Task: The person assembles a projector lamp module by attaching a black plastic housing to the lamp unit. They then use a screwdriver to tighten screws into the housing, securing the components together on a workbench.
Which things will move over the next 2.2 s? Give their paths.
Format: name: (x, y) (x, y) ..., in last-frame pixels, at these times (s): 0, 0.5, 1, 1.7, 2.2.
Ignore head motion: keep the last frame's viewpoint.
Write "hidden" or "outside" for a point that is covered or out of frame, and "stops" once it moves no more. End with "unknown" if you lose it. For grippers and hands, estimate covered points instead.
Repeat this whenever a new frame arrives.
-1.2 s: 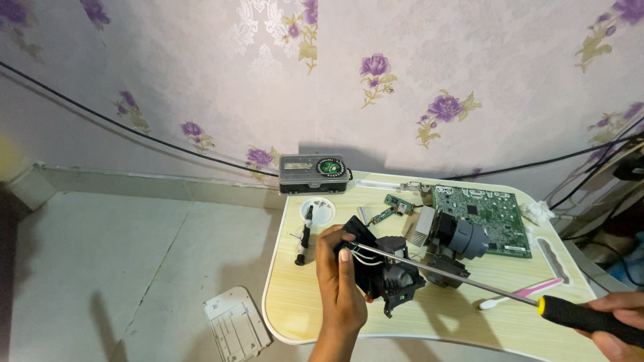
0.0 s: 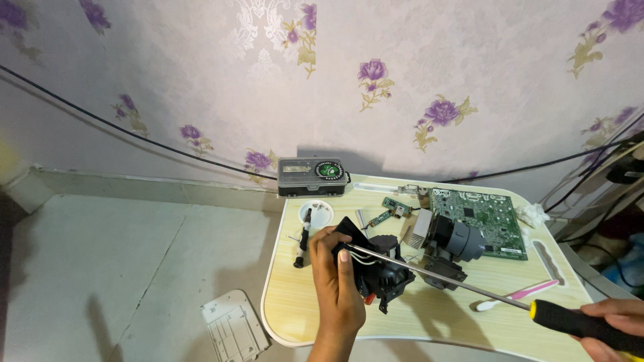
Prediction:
black projector lamp module: (374, 267) (358, 260) stops

